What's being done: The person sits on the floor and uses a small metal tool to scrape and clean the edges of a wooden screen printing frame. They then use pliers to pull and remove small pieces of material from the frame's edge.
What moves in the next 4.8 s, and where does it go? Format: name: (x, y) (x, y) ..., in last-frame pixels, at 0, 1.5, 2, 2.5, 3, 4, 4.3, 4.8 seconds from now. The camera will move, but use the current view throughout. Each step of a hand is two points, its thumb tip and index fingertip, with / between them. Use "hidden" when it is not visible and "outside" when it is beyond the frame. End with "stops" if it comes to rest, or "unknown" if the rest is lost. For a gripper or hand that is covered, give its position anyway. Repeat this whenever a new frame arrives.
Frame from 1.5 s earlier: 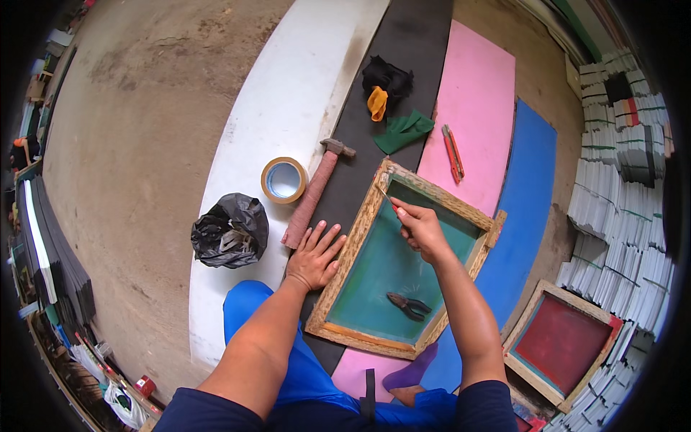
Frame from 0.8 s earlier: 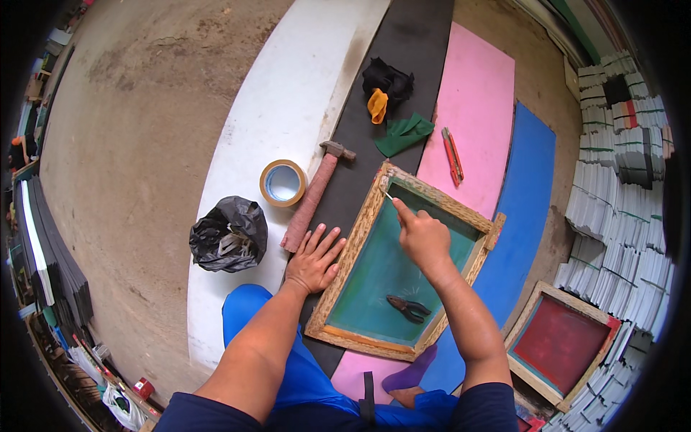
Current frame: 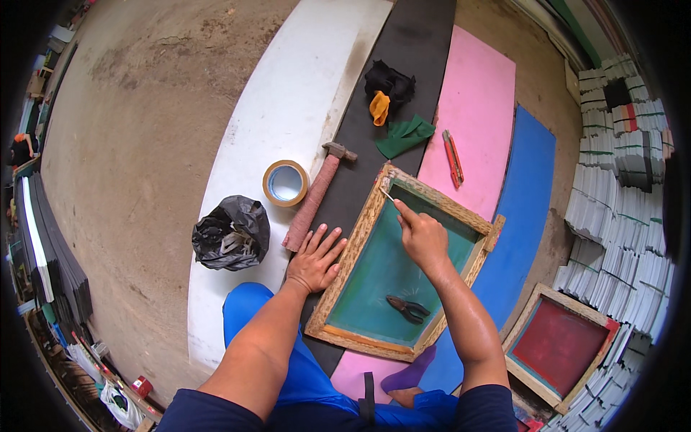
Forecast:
right hand: (401, 219)/(398, 202) (398, 212)/(396, 195) (406, 212)/(405, 197) (405, 213)/(400, 198) (402, 206)/(397, 193) (402, 210)/(398, 191) (401, 211)/(394, 191) (399, 207)/(399, 188)

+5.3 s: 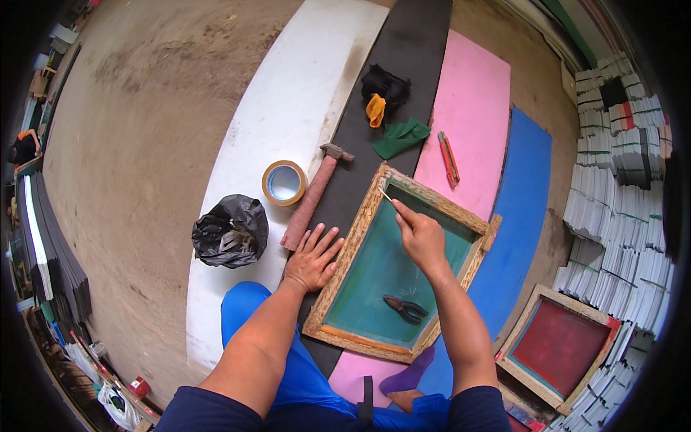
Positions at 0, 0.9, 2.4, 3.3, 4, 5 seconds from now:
small metal scraping tool: (390, 199) (389, 194) (390, 196) (387, 193) (381, 187) (387, 190)
right hand: (399, 217)/(394, 201) (401, 212)/(398, 198) (398, 216)/(396, 201) (387, 213)/(390, 196) (371, 203)/(381, 185) (381, 217)/(387, 195)

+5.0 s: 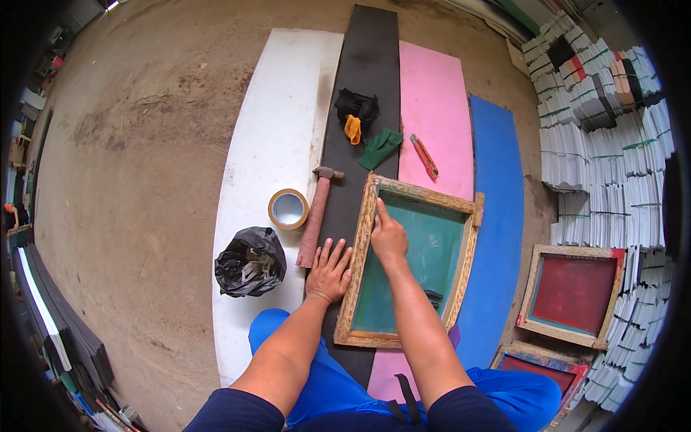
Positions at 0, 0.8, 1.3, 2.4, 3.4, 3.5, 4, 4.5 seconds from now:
small metal scraping tool: (378, 197) (377, 187) (378, 190) (382, 224) stops
right hand: (378, 221)/(379, 201) (376, 206)/(379, 188) (379, 203)/(380, 189) (390, 239)/(386, 226) stops

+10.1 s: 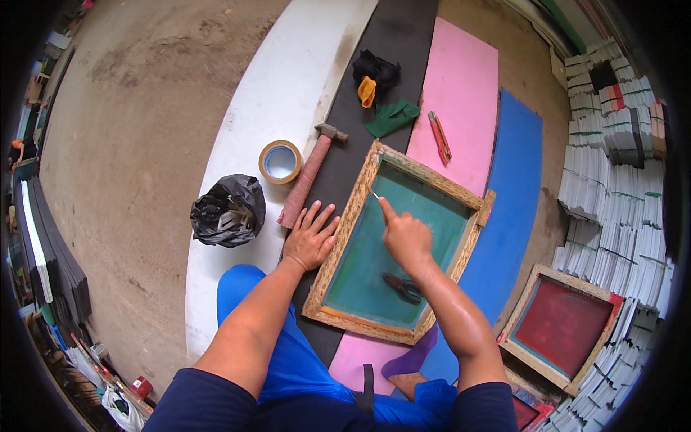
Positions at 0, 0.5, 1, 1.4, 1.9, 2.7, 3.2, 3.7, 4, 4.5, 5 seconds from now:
small metal scraping tool: (378, 197) (376, 196) (377, 195) (384, 184) (381, 183) (380, 190) (383, 186) (382, 185) (382, 186) (380, 185) (382, 192)
right hand: (386, 217)/(382, 202) (386, 217)/(383, 200) (386, 210)/(383, 197) (392, 200)/(388, 187) (388, 198)/(384, 182) (387, 205)/(386, 191) (390, 202)/(388, 188) (390, 202)/(385, 187) (387, 201)/(384, 182) (389, 196)/(383, 185) (388, 210)/(386, 195)

